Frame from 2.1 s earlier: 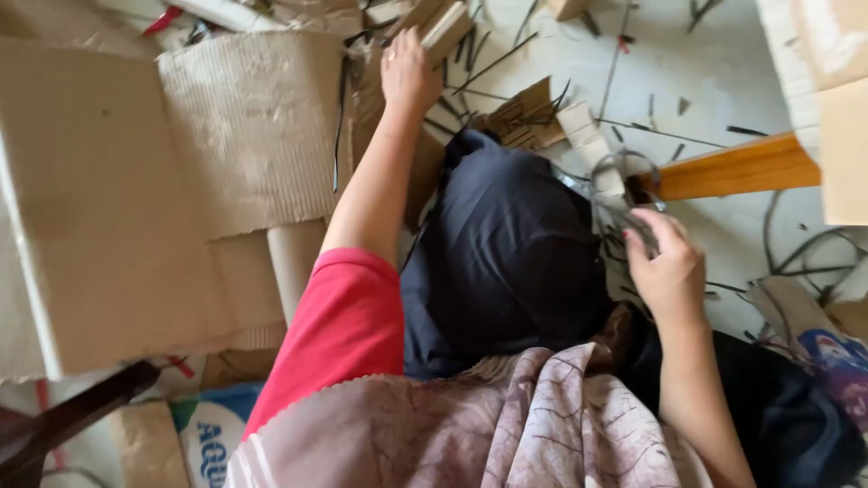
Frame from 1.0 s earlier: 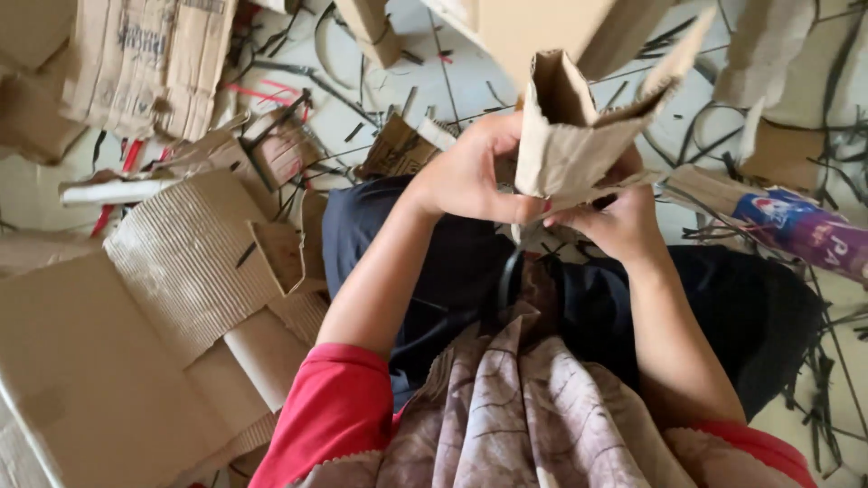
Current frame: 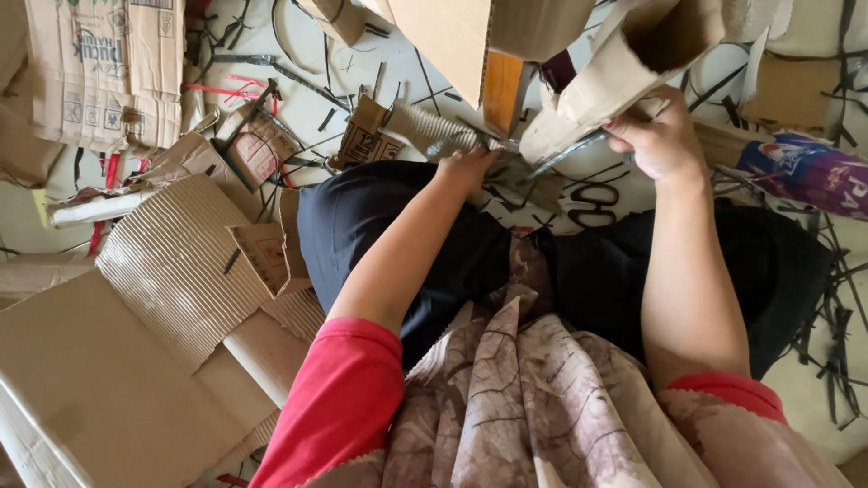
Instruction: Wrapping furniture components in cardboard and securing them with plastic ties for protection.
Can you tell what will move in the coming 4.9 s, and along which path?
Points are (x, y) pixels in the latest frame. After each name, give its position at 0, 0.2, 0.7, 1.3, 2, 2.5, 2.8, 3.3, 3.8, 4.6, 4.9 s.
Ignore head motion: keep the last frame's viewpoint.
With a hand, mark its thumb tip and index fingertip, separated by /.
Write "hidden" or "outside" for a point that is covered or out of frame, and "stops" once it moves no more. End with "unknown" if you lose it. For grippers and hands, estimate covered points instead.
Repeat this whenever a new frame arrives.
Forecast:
folded cardboard sleeve: (617, 81) (589, 116) (539, 123) (529, 113) (521, 108) (506, 120) (502, 124) (507, 111) (533, 92) (541, 96) (501, 28)
black plastic tie: (567, 153) (565, 184) hidden hidden (518, 149) (508, 150) (505, 153) (515, 144) (581, 81) hidden hidden
large cardboard sheet with red mark: (454, 34) (454, 34) (454, 34) (454, 34) (454, 34) (454, 34) (454, 34) (454, 34) (454, 34) (454, 34) outside
narrow corrugated cardboard strip: (445, 138) (422, 158) (426, 133) stops
left hand: (471, 198)/(498, 149) (458, 194)/(455, 162) (530, 186)/(530, 94) (501, 104)/(489, 81) (469, 62)/(452, 48) (466, 72)/(454, 62) (457, 132)/(444, 112) (498, 107)/(493, 91) (543, 92)/(523, 67) (519, 67)/(494, 41) (524, 54)/(494, 19)
right hand: (604, 116)/(601, 95) (577, 158)/(589, 138) (555, 174)/(551, 155) (558, 91)/(571, 78) (543, 108)/(581, 69) (525, 113)/(542, 96) (514, 123)/(517, 114) (526, 98)/(565, 75) (552, 92)/(654, 26) (591, 72)/(610, 63) (532, 28)/outside

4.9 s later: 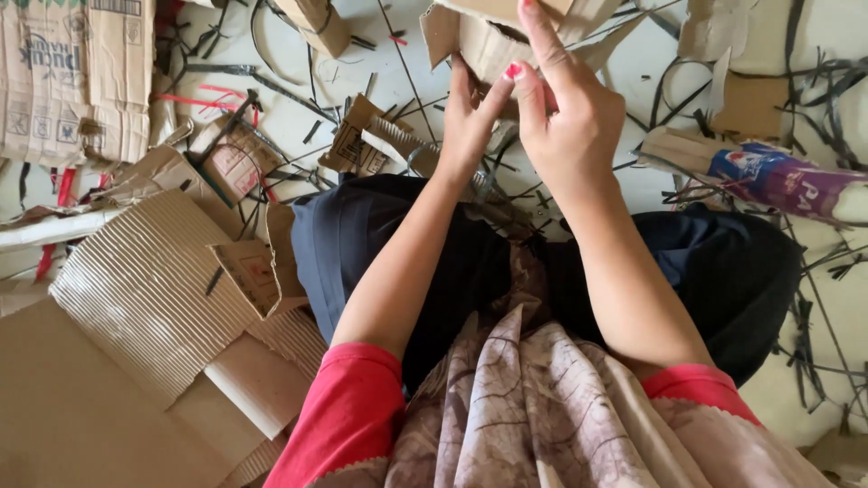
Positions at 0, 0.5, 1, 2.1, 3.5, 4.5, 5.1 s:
folded cardboard sleeve: (484, 54) (474, 37) (480, 41) (493, 84) (501, 94) (513, 91) (491, 105)
black plastic tie: hidden hidden hidden (565, 101) (542, 119) (547, 120) (518, 130)
large cardboard sheet with red mark: (522, 11) (523, 11) (520, 6) outside stops
left hand: (508, 81)/(476, 45) (526, 40)/(484, 35) (533, 37)/(498, 20) (501, 23)/outside (486, 19)/(531, 21) (513, 7)/(548, 15) (503, 14)/(536, 32)
right hand: (521, 59)/(533, 9) (543, 61)/(530, 15) (544, 47)/(550, 8) (524, 58)/(573, 20) outside (600, 75)/(598, 63) (500, 100)/(523, 21)

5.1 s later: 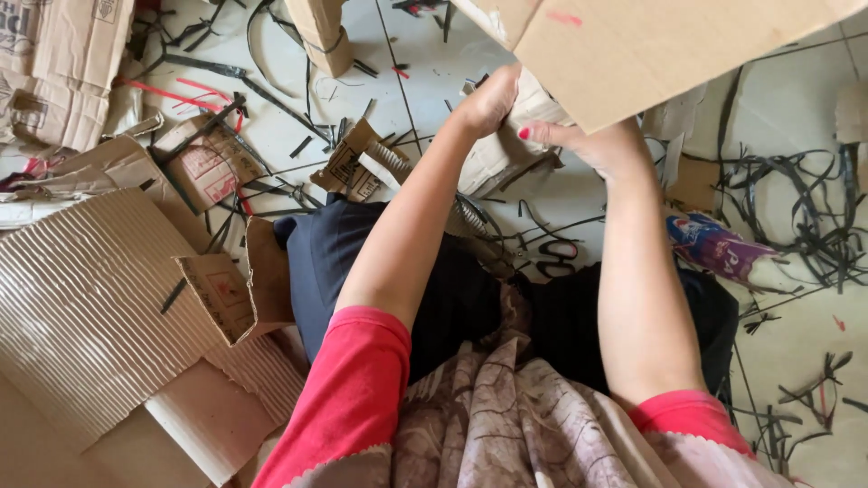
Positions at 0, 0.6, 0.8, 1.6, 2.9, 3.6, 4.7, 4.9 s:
folded cardboard sleeve: (513, 138) (532, 114) (530, 112) (541, 129) (551, 128) (556, 132) (534, 124) (534, 124)
black plastic tie: (540, 163) hidden hidden (576, 182) (629, 124) hidden hidden hidden
large cardboard sheet with red mark: (624, 47) (624, 47) (624, 47) (624, 47) (624, 47) (624, 47) (601, 23) (596, 51)
left hand: (534, 64)/(554, 84) (562, 145)/(541, 62) (550, 128)/(526, 47) (551, 61)/(524, 41) (566, 74)/(513, 42) (561, 93)/(468, 56) (573, 95)/(628, 98) (539, 88)/(613, 89)
right hand: (529, 134)/(557, 72) (533, 100)/(589, 41) (543, 110)/(610, 58) (586, 137)/(648, 138) (569, 120)/(636, 84) (648, 39)/(757, 12) (633, 80)/(655, 63) (633, 84)/(653, 69)

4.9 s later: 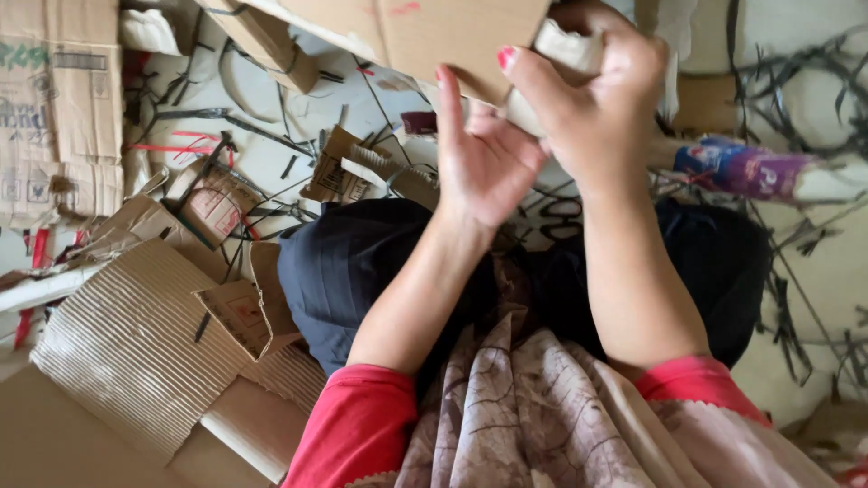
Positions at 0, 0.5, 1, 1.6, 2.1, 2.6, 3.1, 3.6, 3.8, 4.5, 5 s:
black plastic tie: hidden (640, 175) hidden hidden (733, 2) outside (638, 60) (669, 59) (684, 59) (752, 57) (452, 230)
black-handled scissors: (553, 217) (553, 217) (534, 235) (636, 180) (611, 104) (602, 84) (605, 110) (664, 88) (652, 72) (621, 94) (533, 182)
large cardboard sheet with red mark: (441, 38) (443, 70) (436, 84) (455, 39) (447, 20) (441, 29) (439, 42) (447, 47) (448, 47) (445, 18) (448, 28)
left hand: (441, 74)/(518, 54) (411, 106)/(451, 83) (408, 101)/(450, 76) (447, 73)/(467, 52) (434, 82)/(466, 64) (427, 106)/(451, 94) (439, 126)/(454, 103) (449, 130)/(459, 98) (452, 132)/(466, 103) (449, 105)/(450, 87) (435, 116)/(444, 111)
right hand: (514, 52)/(531, 31) (623, 195)/(620, 199) (540, 225)/(541, 221) (658, 223)/(682, 177) (641, 153)/(658, 89) (607, 129)/(628, 65) (620, 143)/(622, 84) (635, 73)/(707, 43) (626, 102)/outside (559, 103)/(630, 75) (533, 184)/(526, 193)

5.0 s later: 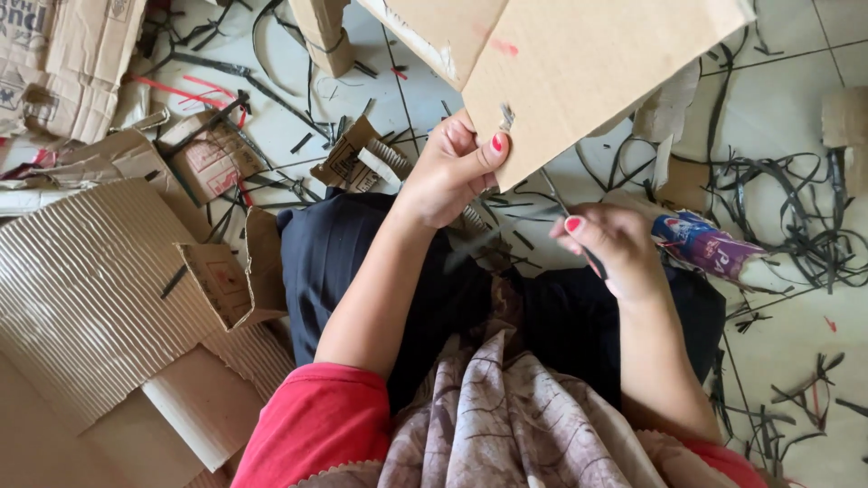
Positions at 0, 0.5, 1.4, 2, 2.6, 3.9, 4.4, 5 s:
black plastic tie: (477, 244) (598, 155) (687, 148) (764, 141) (549, 253) (538, 97) (533, 111) (531, 108)
black-handled scissors: (570, 217) (644, 219) (600, 197) (657, 166) (549, 248) stops
large cardboard sheet with red mark: (563, 65) (524, 64) (515, 67) (520, 72) (574, 54) (595, 56) (598, 72) (591, 49)
left hand: (503, 136)/(507, 135) (502, 138)/(478, 97) (498, 149)/(499, 136) (522, 142)/(524, 122) (506, 217)/(524, 250) (523, 110)/(534, 88) (522, 109)/(508, 30) (569, 159)/(501, 53)
right hand: (566, 219)/(552, 227) (637, 248)/(641, 239) (571, 170)/(577, 182) (606, 162)/(642, 150) (591, 303)/(570, 291) (573, 137)/(574, 111) (549, 155)/(554, 130) (467, 225)/(495, 187)

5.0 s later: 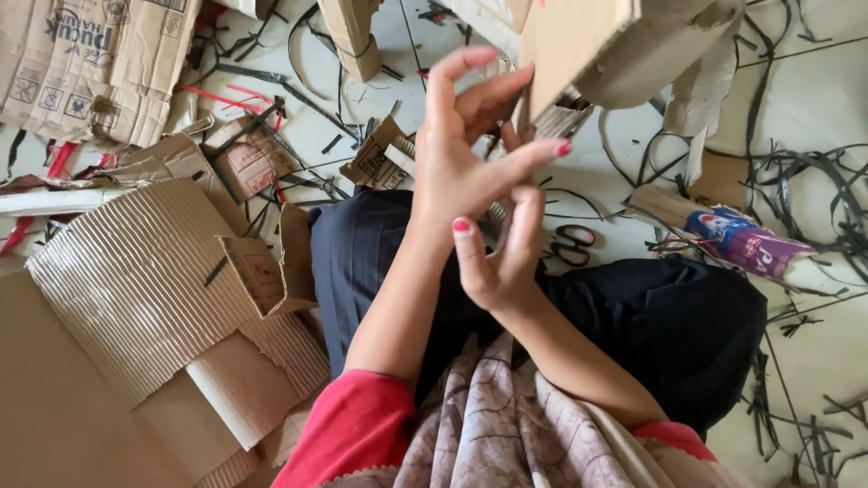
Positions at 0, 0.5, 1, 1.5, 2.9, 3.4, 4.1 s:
black plastic tie: (522, 108) (518, 120) (514, 130) (521, 105) (508, 102) (511, 107) (500, 133)
large cardboard sheet with red mark: (583, 47) (501, 31) (611, 53) (592, 51) (560, 51) (562, 53) (548, 45)
left hand: (563, 158)/(490, 57) (451, 58)/(421, 9) (512, 149)/(487, 48) (515, 118)/(499, 73) (499, 121)/(492, 99) (498, 127)/(497, 106) (523, 137)/(508, 91)
right hand: (462, 224)/(491, 187) (523, 125)/(533, 100) (557, 166)/(550, 123) (528, 156)/(539, 137) (516, 157)/(543, 150) (514, 156)/(538, 148) (523, 160)/(525, 143)

